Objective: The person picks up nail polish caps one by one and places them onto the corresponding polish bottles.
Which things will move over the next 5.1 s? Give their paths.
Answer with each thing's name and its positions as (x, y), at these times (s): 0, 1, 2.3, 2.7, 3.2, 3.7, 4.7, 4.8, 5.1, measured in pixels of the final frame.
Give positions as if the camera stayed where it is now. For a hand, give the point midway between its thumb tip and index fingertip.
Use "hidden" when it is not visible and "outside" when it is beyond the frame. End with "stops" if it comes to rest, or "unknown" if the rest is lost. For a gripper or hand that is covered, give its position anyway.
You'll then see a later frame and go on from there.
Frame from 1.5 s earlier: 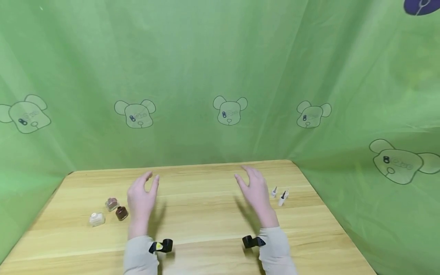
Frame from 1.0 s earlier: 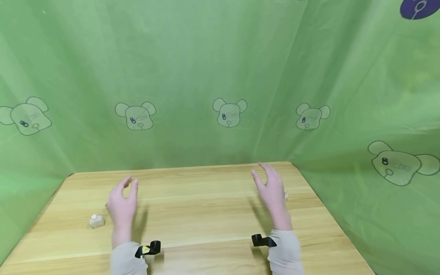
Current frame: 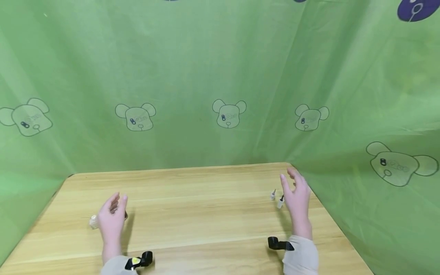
dark red nail polish bottle: (124, 215) (120, 214) (128, 209) (138, 205) (154, 202) (166, 200) (184, 197) (186, 196) (189, 195)
white cap with dark red brush: (280, 203) (280, 203) (281, 202) (281, 202) (275, 200) (267, 198) (250, 192) (248, 191) (243, 188)
left hand: (134, 193) (135, 207) (145, 206) (155, 202) (170, 199) (183, 197) (200, 195) (201, 194) (204, 193)
right hand: (295, 172) (298, 191) (291, 201) (290, 201) (284, 200) (276, 197) (258, 191) (257, 190) (251, 186)

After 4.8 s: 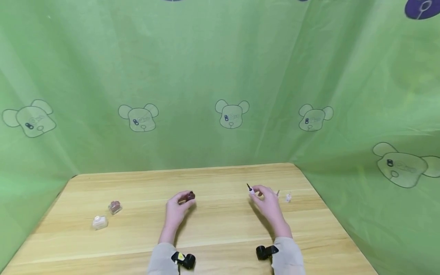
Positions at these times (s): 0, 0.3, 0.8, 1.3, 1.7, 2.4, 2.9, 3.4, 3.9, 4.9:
dark red nail polish bottle: (188, 197) (192, 196) (194, 196) (198, 197) (201, 198) (201, 199) (202, 200) (203, 201) (205, 202) (207, 203)
white cap with dark red brush: (252, 192) (246, 189) (237, 188) (233, 189) (231, 189) (224, 192) (222, 195) (223, 197) (221, 199) (219, 201)
left hand: (204, 195) (207, 193) (209, 194) (213, 196) (216, 197) (217, 198) (218, 199) (219, 200) (221, 201) (223, 203)
right hand: (260, 191) (255, 187) (246, 187) (241, 189) (240, 188) (234, 192) (232, 195) (232, 197) (231, 198) (228, 201)

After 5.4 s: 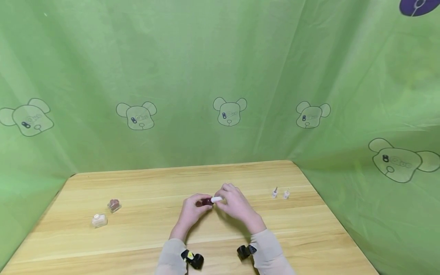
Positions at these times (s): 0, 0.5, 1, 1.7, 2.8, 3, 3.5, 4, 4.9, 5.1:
right hand: (226, 199) (226, 190) (226, 189) (226, 192) (224, 189) (224, 190) (225, 191) (223, 188) (226, 194) (227, 194)

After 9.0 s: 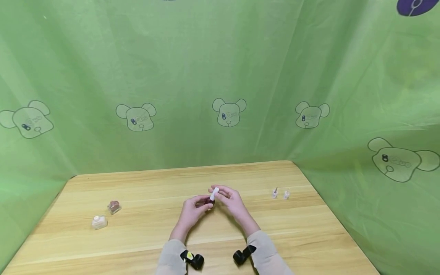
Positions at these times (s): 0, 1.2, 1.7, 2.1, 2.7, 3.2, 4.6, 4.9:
dark red nail polish bottle: (210, 202) (210, 204) (209, 204) (208, 200) (210, 196) (216, 190) (231, 175) (232, 175)
white cap with dark red brush: (214, 194) (216, 197) (215, 197) (212, 193) (213, 190) (218, 184) (231, 170) (233, 169)
left hand: (223, 200) (224, 203) (223, 203) (221, 199) (223, 194) (228, 188) (244, 176) (245, 175)
right hand: (224, 189) (227, 194) (226, 195) (229, 188) (249, 177) (271, 171) (305, 186) (300, 189)

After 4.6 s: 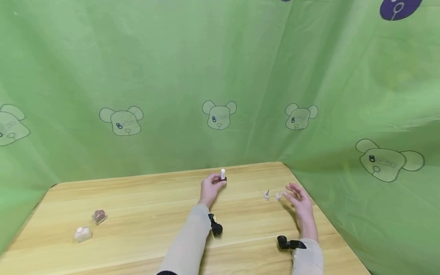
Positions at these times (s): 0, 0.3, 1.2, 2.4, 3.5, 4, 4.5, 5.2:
white cap with pale brush: (278, 197) (278, 197) (279, 195) (280, 195) (284, 194) (277, 192) (263, 188) (237, 193)
left hand: (235, 179) (236, 177) (237, 177) (230, 182) (210, 191) (196, 199) (173, 197) (130, 200)
right hand: (296, 187) (291, 190) (287, 194) (289, 193) (291, 191) (285, 189) (270, 187) (246, 192)

